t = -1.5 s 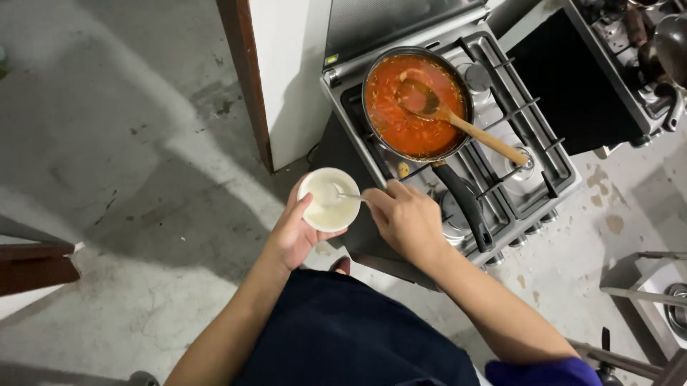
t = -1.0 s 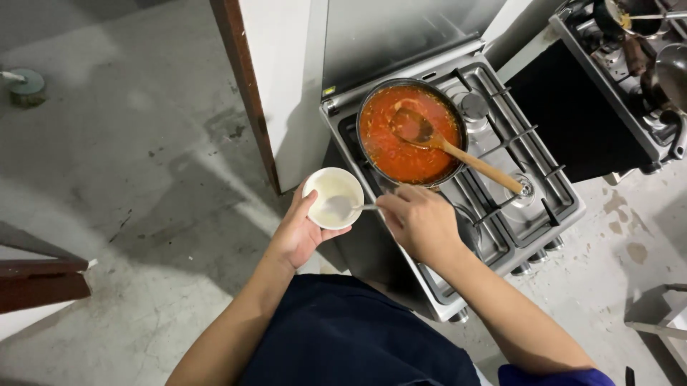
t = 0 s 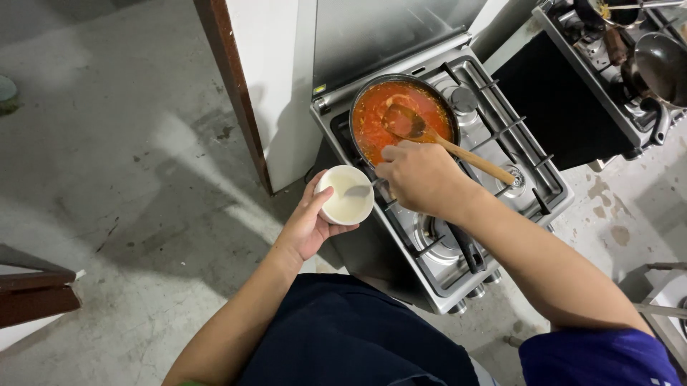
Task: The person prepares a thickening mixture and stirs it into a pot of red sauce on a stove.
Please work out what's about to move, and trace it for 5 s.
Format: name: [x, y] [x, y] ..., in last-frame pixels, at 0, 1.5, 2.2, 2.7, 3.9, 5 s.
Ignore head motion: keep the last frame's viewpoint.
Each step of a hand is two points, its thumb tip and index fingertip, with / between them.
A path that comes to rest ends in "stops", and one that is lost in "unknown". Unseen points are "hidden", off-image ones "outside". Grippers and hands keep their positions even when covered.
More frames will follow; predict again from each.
small white ramekin: [345, 195] [357, 182] [368, 181] stops
metal spoon: [375, 183] [392, 187] [394, 186] [392, 164] [401, 187] [393, 198]
left hand: [327, 188]/[329, 172] [341, 174]/[343, 158] [350, 171]/[354, 154] [349, 169]/[351, 152] [343, 165]/[355, 154] [342, 166]/[354, 154]
right hand: [389, 186]/[392, 180] [404, 199]/[400, 192] [415, 193]/[415, 187] [419, 178]/[416, 173] [419, 202]/[416, 194] [408, 204]/[411, 206]

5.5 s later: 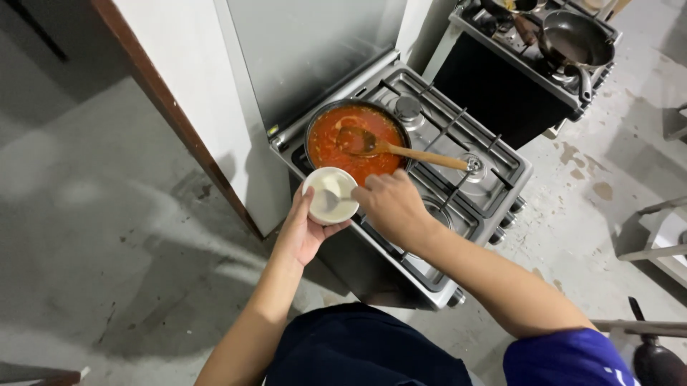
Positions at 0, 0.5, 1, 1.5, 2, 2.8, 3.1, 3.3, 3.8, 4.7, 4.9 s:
small white ramekin: [331, 195] [332, 190] [324, 169] [322, 155] [335, 147] [317, 146] [314, 159] [310, 176] [249, 205] [239, 237] [238, 238]
metal spoon: [349, 198] [345, 180] [355, 169] [360, 155] [356, 163] [355, 157] [339, 167] [328, 190] [271, 226] [259, 258] [259, 259]
wooden spoon: [403, 151] [403, 151] [403, 151] [403, 151] [403, 151] [403, 151] [403, 151] [403, 151] [382, 152] [372, 182] [382, 180]
left hand: [306, 187]/[316, 174] [310, 179]/[318, 168] [315, 161]/[305, 152] [328, 151]/[307, 132] [339, 165]/[336, 127] [318, 148]/[300, 125] [313, 162]/[308, 149] [308, 181]/[310, 172] [249, 216]/[253, 199] [235, 249]/[242, 230] [234, 249]/[242, 230]
right hand: [372, 200]/[368, 200] [367, 196]/[355, 184] [374, 178]/[369, 174] [382, 165]/[369, 157] [379, 181]/[364, 161] [370, 161]/[365, 153] [339, 156]/[339, 156] [375, 145]/[370, 145] [420, 168]/[418, 156] [406, 209]/[410, 202] [408, 209]/[414, 209]

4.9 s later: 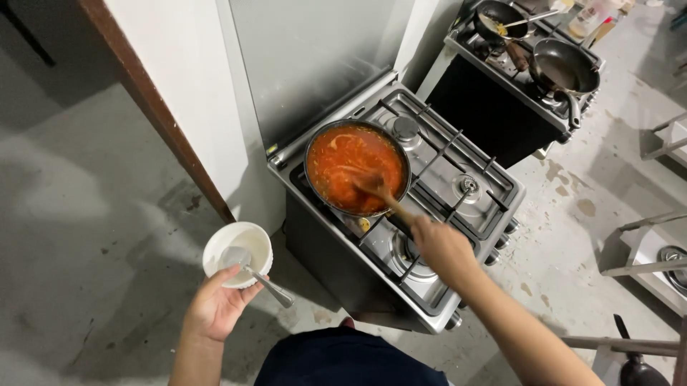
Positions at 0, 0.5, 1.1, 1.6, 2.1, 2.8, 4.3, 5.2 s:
small white ramekin: [237, 254] [242, 249] [239, 253] [245, 253] [242, 254] [241, 256] [233, 276] [236, 276]
metal spoon: [259, 277] [261, 271] [259, 276] [264, 276] [261, 277] [261, 280] [260, 297] [262, 298]
wooden spoon: [391, 202] [377, 188] [385, 194] [374, 184] [381, 194] [383, 183] [395, 190] [407, 169]
left hand: [233, 267]/[240, 246] [237, 265]/[244, 246] [234, 267]/[242, 246] [240, 268]/[246, 248] [238, 268]/[246, 248] [237, 271]/[244, 251] [232, 291]/[239, 268] [235, 292]/[239, 270]
right hand: [411, 227]/[416, 226] [393, 219]/[402, 215] [394, 220]/[403, 219] [386, 213]/[395, 212] [391, 221]/[398, 214] [401, 205]/[406, 195] [421, 199]/[419, 189] [448, 172]/[449, 160]

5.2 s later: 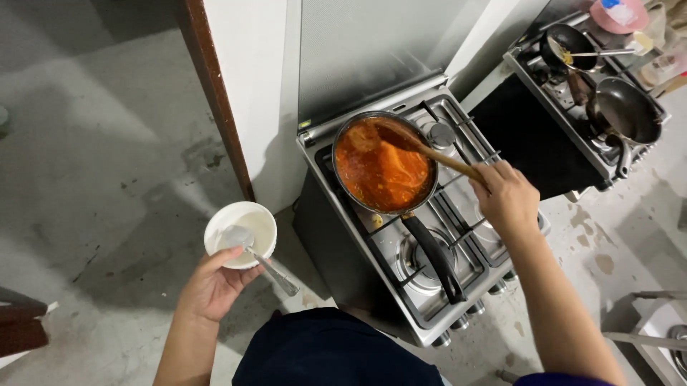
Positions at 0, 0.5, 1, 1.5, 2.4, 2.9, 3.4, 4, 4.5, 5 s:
small white ramekin: [240, 234] [245, 237] [248, 232] [248, 234] [234, 237] [225, 240] stops
metal spoon: [261, 261] [264, 263] [264, 258] [264, 261] [251, 262] [244, 266] stops
wooden spoon: [435, 154] [429, 154] [435, 169] [455, 187] [425, 169] [429, 145] [414, 122] [458, 146] [445, 184] [416, 188]
left hand: [237, 248]/[244, 230] [241, 249]/[252, 232] [242, 245]/[257, 226] [242, 247]/[255, 228] [230, 249]/[242, 231] [220, 254]/[230, 237] stops
right hand: [470, 179]/[473, 167] [459, 169]/[440, 156] [461, 183]/[453, 172] [496, 198]/[487, 187] [456, 186]/[448, 178] [466, 165]/[465, 157] [443, 132]/[443, 126] [491, 144]/[492, 143] [486, 187]/[484, 192] [440, 200]/[440, 212]

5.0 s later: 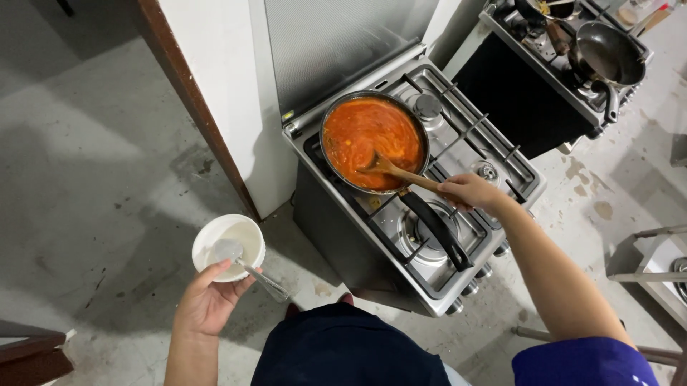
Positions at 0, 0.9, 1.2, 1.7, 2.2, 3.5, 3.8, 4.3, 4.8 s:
small white ramekin: [229, 248] [227, 248] [224, 248] [225, 250] [230, 249] [235, 252] [239, 253] [249, 256] [271, 282]
metal spoon: [251, 270] [250, 270] [248, 270] [247, 271] [251, 272] [254, 275] [256, 278] [263, 279] [289, 303]
wooden spoon: [414, 178] [419, 154] [431, 140] [422, 153] [409, 182] [425, 179] [424, 199] [445, 186] [427, 168]
left hand: [225, 261]/[233, 242] [224, 261]/[230, 242] [222, 262]/[229, 244] [221, 263]/[227, 244] [227, 262]/[234, 244] [230, 264]/[242, 246] [232, 266]/[243, 246] [243, 269]/[254, 249] [270, 294]/[273, 271]
right hand: [440, 188]/[441, 200] [450, 177]/[464, 174] [461, 168]/[475, 164] [446, 176]/[455, 176] [432, 193]/[434, 206] [446, 195]/[455, 201] [447, 221]/[458, 224] [469, 232]/[479, 221] [450, 198]/[455, 187]

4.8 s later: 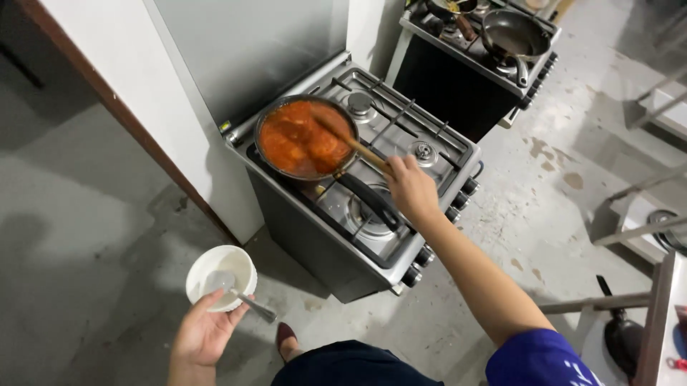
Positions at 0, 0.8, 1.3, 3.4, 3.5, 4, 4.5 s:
small white ramekin: [221, 278] [238, 282] [209, 280] hidden [477, 229] [607, 293] [666, 340]
metal spoon: [242, 296] [259, 300] [227, 298] hidden [472, 252] [594, 308] [682, 369]
wooden spoon: [360, 148] [349, 154] [338, 141] hidden hidden hidden hidden
left hand: [218, 288]/[225, 268] [232, 295]/[241, 279] [205, 292]/[212, 274] unknown
right hand: [385, 173]/[389, 163] [371, 173]/[378, 164] [361, 149]/[369, 137] [477, 308]/[470, 311] [479, 334]/[472, 335] [599, 340]/[587, 333] [673, 362]/[661, 355]

